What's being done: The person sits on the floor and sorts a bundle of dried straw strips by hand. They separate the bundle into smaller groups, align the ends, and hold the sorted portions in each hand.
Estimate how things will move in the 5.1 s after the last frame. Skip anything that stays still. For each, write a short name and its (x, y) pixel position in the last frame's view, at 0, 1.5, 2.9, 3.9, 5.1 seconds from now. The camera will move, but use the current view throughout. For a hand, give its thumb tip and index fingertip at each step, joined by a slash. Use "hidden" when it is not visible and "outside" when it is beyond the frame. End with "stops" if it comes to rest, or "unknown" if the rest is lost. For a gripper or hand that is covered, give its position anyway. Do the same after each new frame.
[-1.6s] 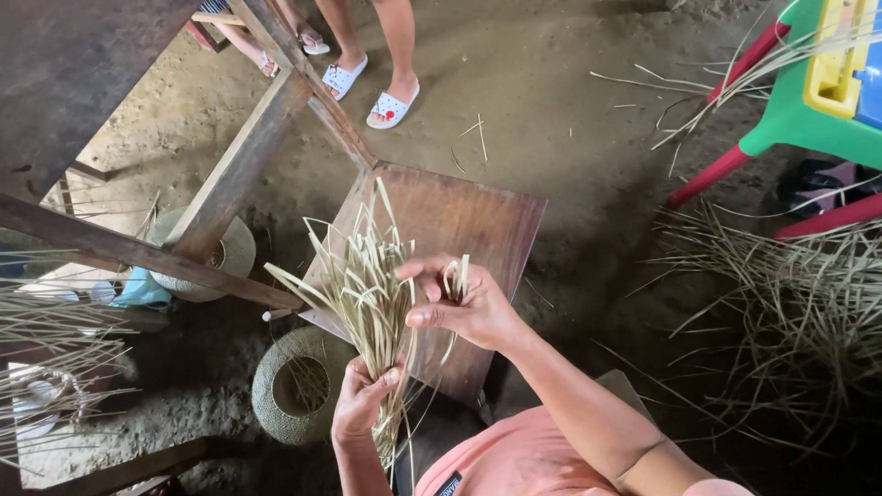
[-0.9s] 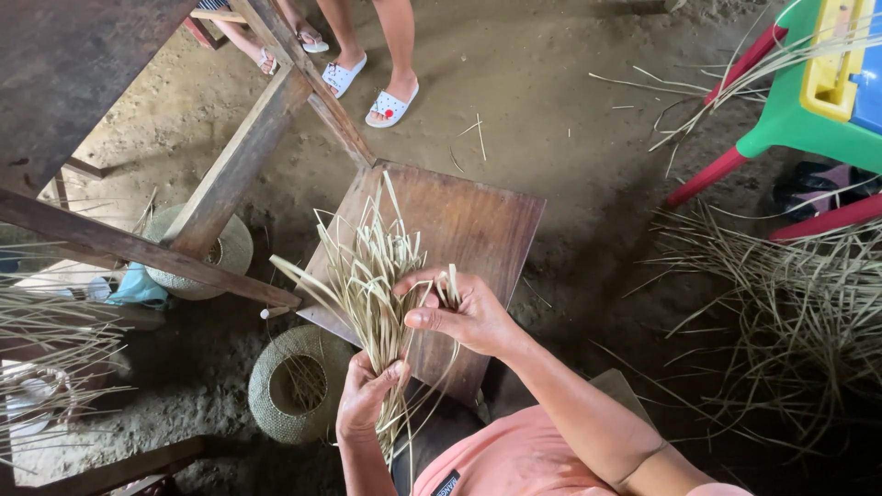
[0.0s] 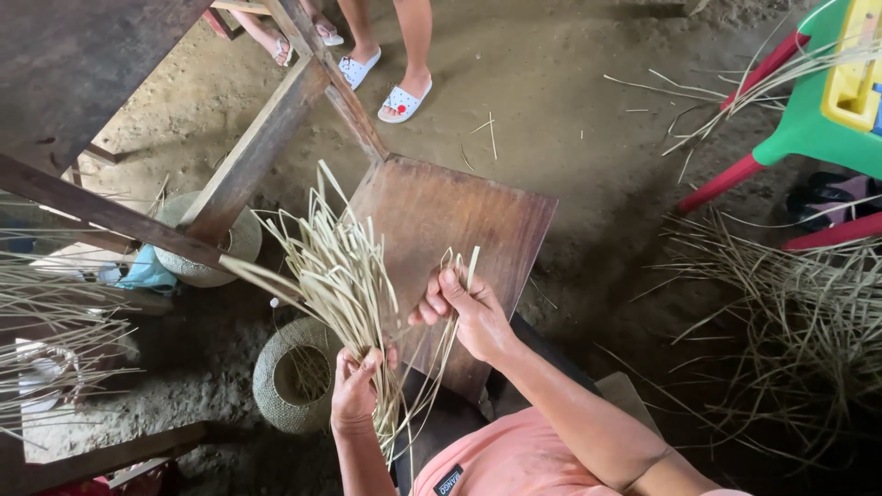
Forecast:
large bundle of dried straw strips: (351, 303) (381, 307) (354, 304) (363, 304) (379, 337)
small bundle of dried straw strips: (458, 287) (479, 273) (455, 296) (453, 306) (463, 260)
left hand: (376, 353)/(373, 357) (394, 362)/(397, 371) (381, 359)/(370, 330) (392, 357)/(390, 327) (388, 394)/(398, 383)
right hand: (443, 276)/(436, 302) (437, 273)/(436, 268) (440, 279)/(424, 301) (417, 308)/(413, 311) (425, 246)/(408, 256)

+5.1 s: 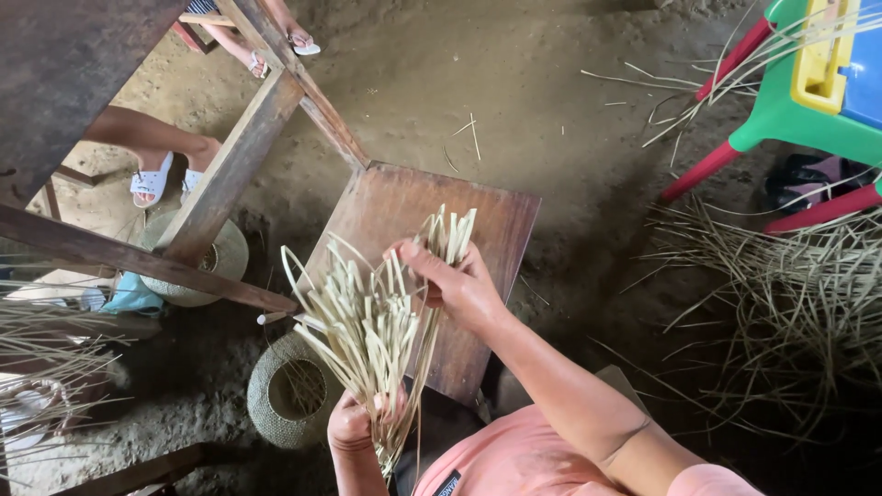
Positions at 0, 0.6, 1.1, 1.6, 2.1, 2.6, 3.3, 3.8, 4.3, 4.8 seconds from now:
large bundle of dried straw strips: (369, 344) (306, 333) (343, 335) (325, 335) (336, 330) (334, 328) (353, 325) (353, 318) (359, 317) (325, 319)
small bundle of dried straw strips: (444, 262) (451, 270) (420, 285) (424, 289) (426, 296) (419, 301) (421, 300) (417, 309) (420, 296) (421, 291)
left hand: (382, 400)/(391, 389) (345, 391)/(358, 356) (372, 396)/(396, 392) (367, 391)/(385, 367) (365, 382)/(369, 351) (344, 376)/(365, 350) (368, 371)/(376, 345) (361, 373)/(377, 349) (359, 366)/(388, 353) (373, 375)/(377, 357)
right hand: (405, 250)/(389, 262) (444, 242)/(420, 270) (379, 316)/(367, 286) (392, 292)/(388, 308) (405, 286)/(395, 311) (390, 305)/(380, 311) (378, 315)/(397, 314) (383, 329)/(377, 319) (386, 291)/(377, 306) (399, 276)/(386, 300)

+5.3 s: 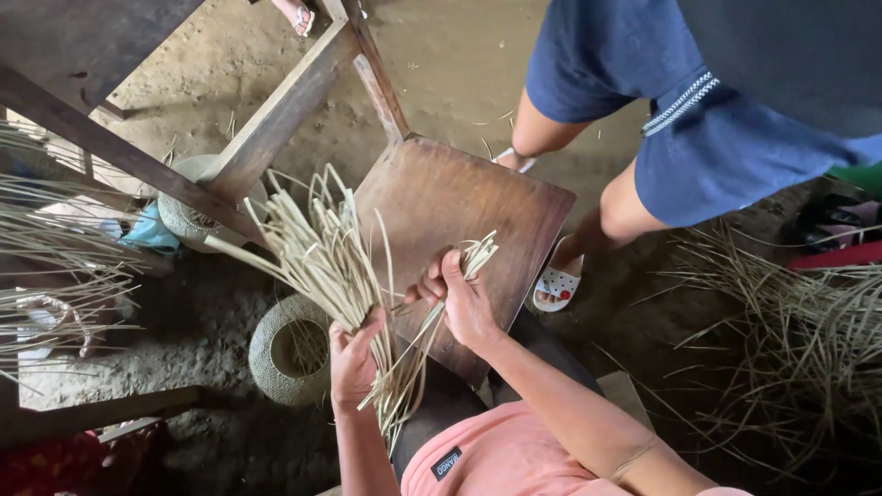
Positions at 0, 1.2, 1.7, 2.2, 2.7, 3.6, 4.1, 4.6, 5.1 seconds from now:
large bundle of dried straw strips: (338, 278) (336, 291) (365, 318) (359, 323) (327, 308) (359, 305) (361, 308) (342, 303) (310, 312)
small bundle of dried straw strips: (463, 273) (463, 260) (467, 254) (480, 254) (476, 260) (449, 276) (441, 291) (439, 296) (456, 288)
left hand: (381, 329)/(372, 313) (381, 336)/(389, 324) (394, 363)/(400, 373) (390, 364)/(398, 382) (358, 362)/(377, 332) (381, 353)/(381, 331) (387, 353)/(386, 333) (378, 345)/(379, 327) (366, 330)/(365, 319)
right hand: (453, 250)/(432, 276) (437, 253)/(435, 274) (435, 264)/(419, 243) (436, 254)/(437, 264) (446, 247)/(437, 270) (392, 309)/(401, 248) (392, 319)/(395, 284) (408, 285)/(397, 293) (432, 268)/(417, 296)

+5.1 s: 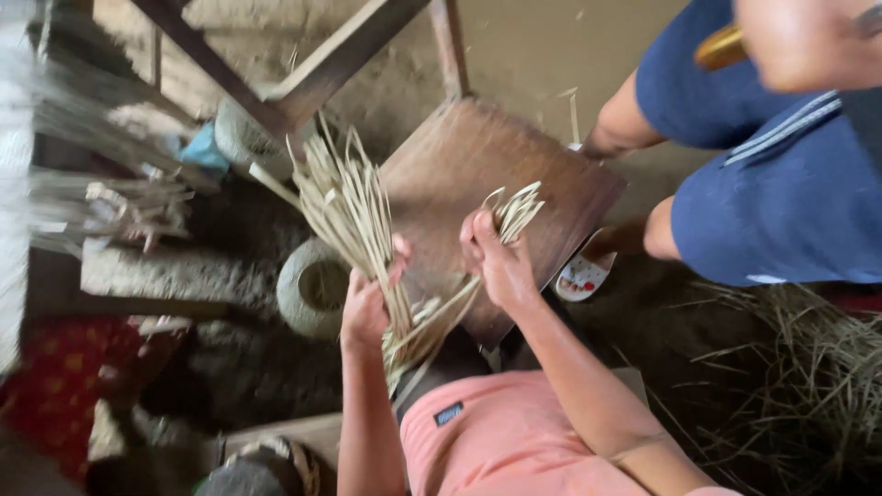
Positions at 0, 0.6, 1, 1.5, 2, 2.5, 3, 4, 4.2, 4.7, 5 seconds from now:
large bundle of dried straw strips: (358, 231) (399, 250) (412, 277) (384, 266) (371, 249) (396, 246) (389, 242) (384, 240) (398, 248) (405, 248) (395, 243)
small bundle of dried straw strips: (503, 234) (508, 207) (498, 203) (492, 211) (503, 214) (483, 223) (487, 225) (501, 217) stops
left hand: (407, 259)/(407, 250) (430, 285)/(425, 298) (427, 315)/(427, 319) (412, 318)/(413, 331) (395, 279)/(410, 272) (434, 279)/(430, 265) (428, 279)/(421, 254) (414, 276)/(413, 249) (422, 286)/(423, 255) (430, 286)/(433, 265) (428, 281)/(423, 263)
right hand: (483, 210)/(462, 235) (478, 192)/(462, 191) (467, 199)/(448, 195) (458, 205)/(450, 215) (477, 196)/(464, 212) (433, 233)/(446, 222) (445, 231)/(452, 219) (476, 202)/(468, 214) (452, 232)/(458, 204) (448, 237)/(458, 217) (452, 232)/(467, 223)

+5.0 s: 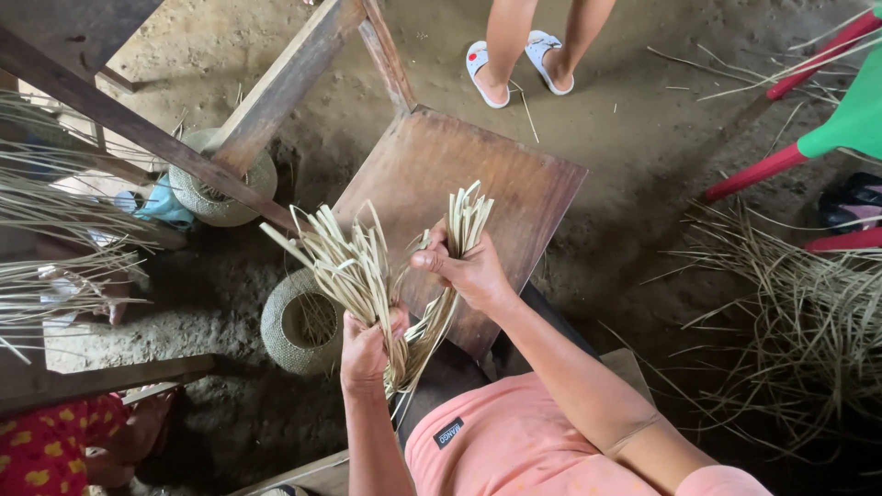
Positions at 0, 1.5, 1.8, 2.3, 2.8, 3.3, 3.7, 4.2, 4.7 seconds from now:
large bundle of dried straw strips: (358, 280) (350, 277) (350, 275) (355, 274) (361, 274) (340, 276) (335, 276) (339, 281) (369, 295)
small bundle of dried straw strips: (463, 241) (461, 246) (460, 246) (454, 246) (448, 249) (444, 252) (442, 255) (461, 236) (451, 248)
left hand: (399, 312)/(391, 294) (388, 300)/(377, 317) (385, 300)/(375, 317) (396, 305)/(388, 318) (399, 305)/(391, 319) (383, 304)/(381, 284) (378, 300)/(380, 294) (382, 318)/(382, 318) (403, 329)/(406, 326)
right hand: (411, 260)/(425, 249) (407, 263)/(413, 240) (408, 262)/(413, 242) (398, 273)/(408, 248) (406, 255)/(409, 255) (411, 252)/(407, 252) (408, 256)/(406, 257) (436, 227)/(427, 243) (411, 267)/(404, 238)

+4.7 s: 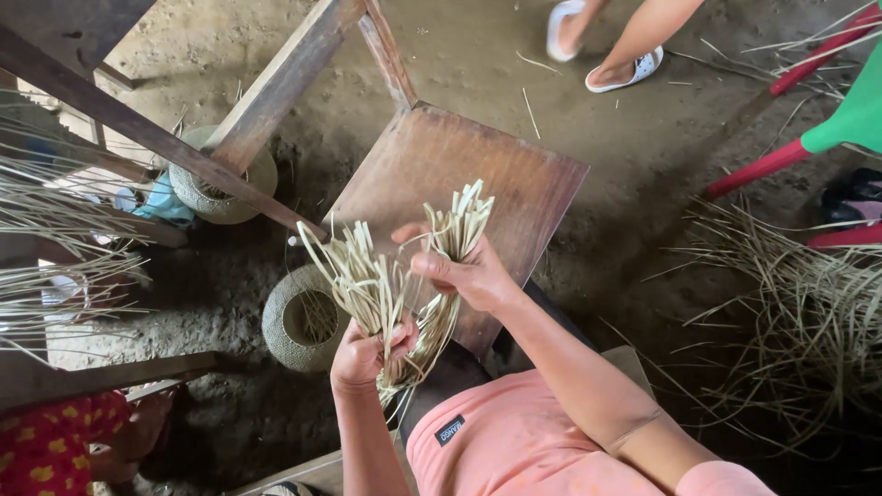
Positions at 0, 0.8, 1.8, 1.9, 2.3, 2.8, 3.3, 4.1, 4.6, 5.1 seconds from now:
large bundle of dried straw strips: (369, 292) (341, 275) (356, 260) (358, 267) (369, 274) (367, 265) (361, 267) (349, 268) (328, 269) (347, 252)
small bundle of dried straw strips: (452, 245) (455, 244) (482, 241) (483, 241) (473, 237) (463, 245) (465, 235) (464, 239) (468, 236) (447, 249)
left hand: (404, 326)/(407, 324) (379, 304)/(380, 283) (395, 286)/(404, 289) (401, 292)/(410, 287) (426, 302)/(420, 291) (410, 290)/(422, 284) (366, 292)/(412, 295) (390, 296)/(397, 285) (373, 297)/(380, 288) (393, 281)/(395, 288)
right hand: (412, 264)/(405, 236) (424, 241)/(419, 253) (460, 219)/(444, 229) (459, 218)/(443, 230) (451, 229)/(434, 233) (427, 251)/(437, 251) (434, 239)/(428, 234) (418, 264)/(423, 245) (428, 240)/(428, 241) (405, 277)/(406, 252)

